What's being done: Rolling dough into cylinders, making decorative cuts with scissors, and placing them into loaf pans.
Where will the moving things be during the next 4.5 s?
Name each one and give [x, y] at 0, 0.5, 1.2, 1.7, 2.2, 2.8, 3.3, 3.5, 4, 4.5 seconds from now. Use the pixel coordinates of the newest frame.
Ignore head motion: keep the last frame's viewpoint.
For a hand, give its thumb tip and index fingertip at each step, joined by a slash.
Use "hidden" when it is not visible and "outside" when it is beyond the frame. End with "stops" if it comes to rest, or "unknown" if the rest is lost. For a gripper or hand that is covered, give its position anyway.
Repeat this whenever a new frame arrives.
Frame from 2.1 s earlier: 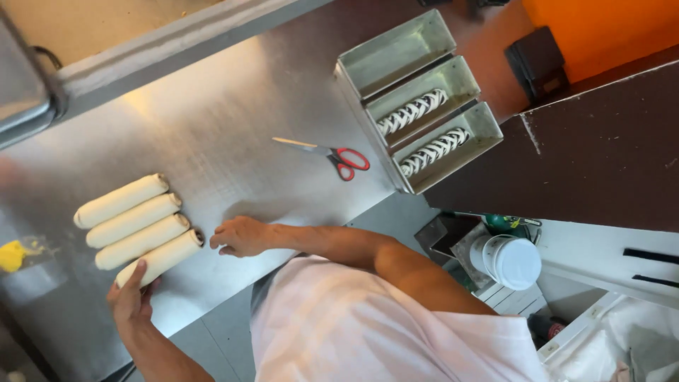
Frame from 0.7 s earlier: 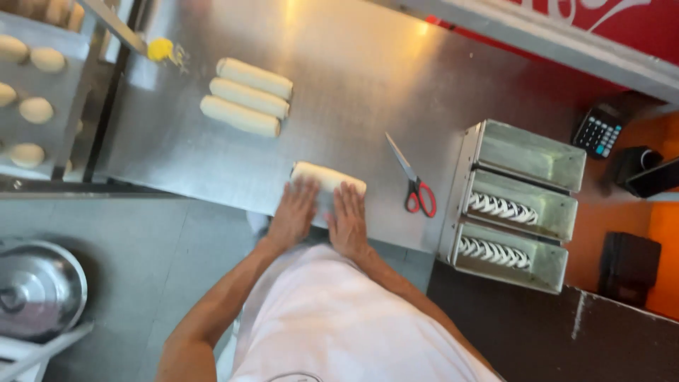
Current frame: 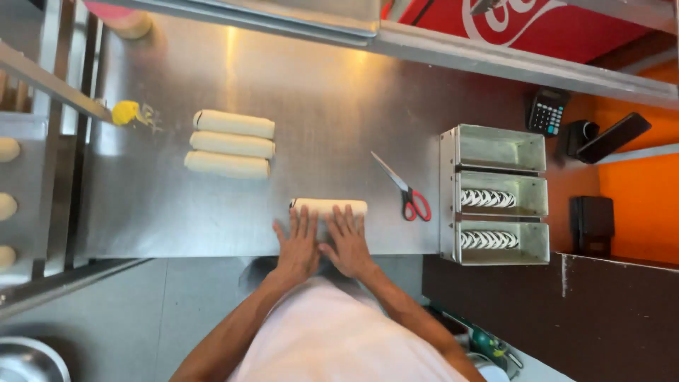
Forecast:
filled dough roll: [329, 208] [336, 208] [325, 210] [339, 213] [345, 221] [334, 211] [335, 218] [329, 215] stops
red-handled scissors: [404, 189] [404, 189] [404, 189] [404, 189] [404, 189] [406, 186] [404, 193] [383, 203] [390, 203] [343, 220]
left hand: [318, 241]/[313, 204] [315, 231]/[318, 199] [309, 226]/[311, 199] [328, 228]/[332, 206] [318, 235]/[323, 199] [310, 225]/[315, 194] [284, 217]/[277, 207] [290, 218]/[287, 201] [266, 216]/[267, 207] [279, 215]/[287, 209]
right hand: [322, 234]/[329, 206] [357, 224]/[354, 197] [343, 224]/[337, 201] [352, 224]/[347, 209] [369, 234]/[363, 207] [418, 218]/[420, 208] [416, 205]/[416, 194] [410, 205]/[411, 196] [396, 215]/[401, 205] [361, 252]/[359, 219]

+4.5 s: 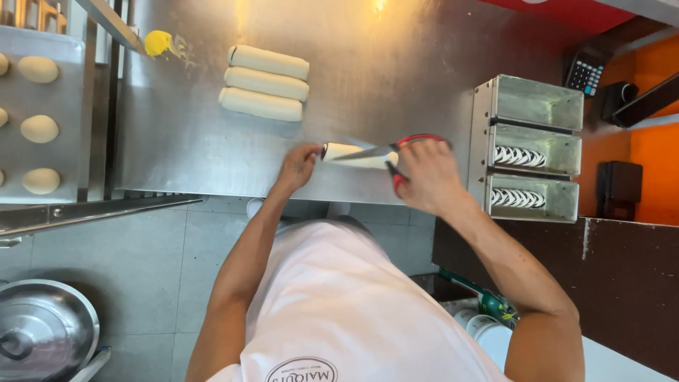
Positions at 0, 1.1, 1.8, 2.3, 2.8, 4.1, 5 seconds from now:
red-handled scissors: [386, 150] [350, 143] [386, 149] [364, 147] [357, 146] [371, 152] [364, 147]
left hand: [313, 153]/[320, 148] [324, 146]/[323, 133] [319, 155]/[313, 147] [319, 157]/[315, 147] [320, 159]/[314, 133] [314, 157]/[311, 145] [317, 154]/[323, 136]
right hand: [402, 182]/[403, 147] [374, 159]/[366, 142] [404, 177]/[401, 146] [383, 174]/[377, 144] [383, 157]/[376, 143] [388, 180]/[384, 152] [387, 170]/[380, 147]

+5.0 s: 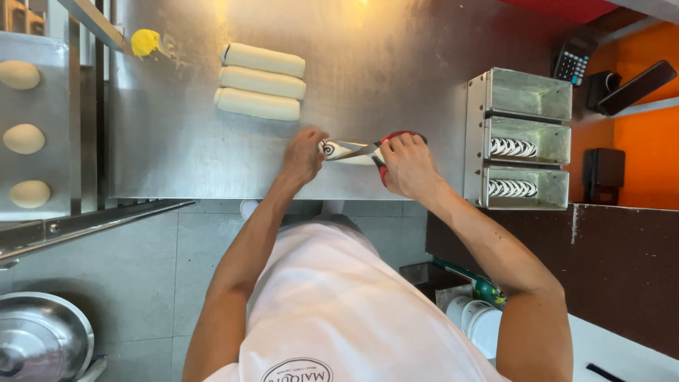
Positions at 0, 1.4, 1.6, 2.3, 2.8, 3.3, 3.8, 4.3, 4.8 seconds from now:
red-handled scissors: [370, 149] [380, 155] [376, 151] [410, 152] [385, 154] [412, 137] [407, 158] stops
left hand: [322, 157]/[327, 138] [323, 174]/[326, 163] [330, 169]/[331, 146] [324, 145]/[328, 133] [328, 174]/[335, 133] [336, 158]/[345, 145] [338, 174]/[343, 164] [334, 186]/[339, 174] [345, 197]/[344, 180]
right hand: [394, 171]/[386, 148] [395, 182]/[392, 153] [395, 175]/[390, 148] [426, 179]/[427, 149] [404, 179]/[400, 152] [436, 153]/[431, 138] [422, 185]/[422, 156] [425, 190]/[427, 159] [424, 184]/[425, 154]

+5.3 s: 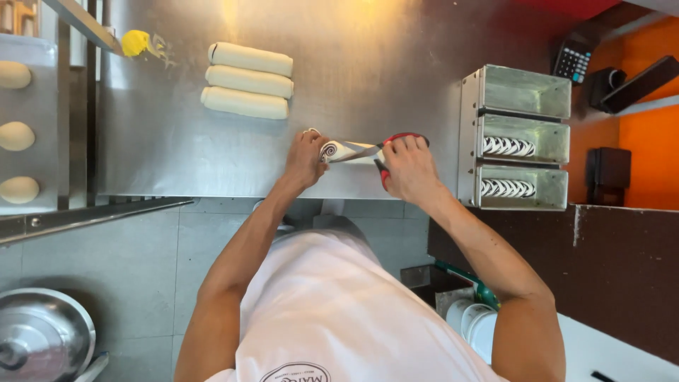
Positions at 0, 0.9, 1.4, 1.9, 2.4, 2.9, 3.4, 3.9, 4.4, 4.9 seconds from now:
red-handled scissors: [375, 150] [422, 145] [405, 155] [383, 151] [382, 151] [378, 138] [425, 142] [400, 154] [379, 146] [431, 142]
left hand: [325, 167]/[328, 143] [327, 140]/[332, 123] [326, 159]/[333, 135] [328, 164]/[338, 134] [328, 158]/[339, 131] [328, 153]/[342, 137] [332, 166]/[335, 167] [328, 184]/[330, 177] [337, 163]/[340, 138] [330, 138]/[336, 120]
right hand: [392, 174]/[389, 146] [442, 169]/[442, 142] [422, 182]/[423, 151] [401, 178]/[398, 148] [399, 176]/[396, 145] [403, 150]/[396, 139] [446, 170]/[449, 142] [416, 180]/[416, 151] [403, 160]/[396, 141] [448, 172]/[453, 144]

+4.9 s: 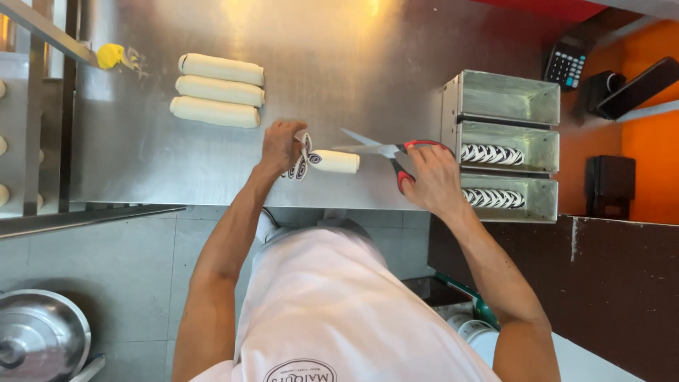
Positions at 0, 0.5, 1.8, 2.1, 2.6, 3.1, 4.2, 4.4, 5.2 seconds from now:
red-handled scissors: [386, 150] [369, 161] [377, 143] [389, 159] [365, 165] [346, 152] [360, 162] [350, 158] [391, 155]
left hand: [298, 145]/[303, 128] [304, 136]/[302, 133] [302, 161]/[311, 153] [304, 173]/[308, 173] [295, 191]/[304, 180] [309, 171]/[312, 144] [304, 174]/[311, 143] [308, 168]/[318, 139] [314, 176]/[314, 178]
right hand: [405, 180]/[408, 151] [388, 190]/[387, 159] [401, 161]/[395, 144] [410, 183]/[410, 157] [382, 192]/[381, 162] [369, 168]/[363, 149] [377, 192]/[374, 161] [373, 184]/[367, 156] [411, 184]/[413, 156]

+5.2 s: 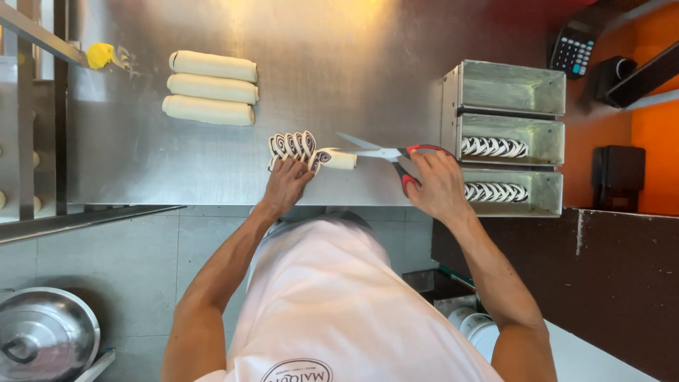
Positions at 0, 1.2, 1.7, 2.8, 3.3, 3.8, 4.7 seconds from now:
red-handled scissors: [388, 154] [361, 139] [392, 160] [368, 139] [399, 162] [377, 164] [382, 141]
left hand: [311, 175]/[311, 177] [319, 161]/[320, 145] [307, 143]/[312, 136] [320, 156]/[332, 137] [327, 172]/[326, 174] [315, 200]/[317, 177] [328, 150]/[327, 141]
right hand: [410, 183]/[411, 154] [388, 152]/[380, 139] [409, 188]/[412, 160] [395, 151]/[388, 140] [418, 189]/[420, 160] [394, 194]/[394, 164] [408, 151]/[400, 138]

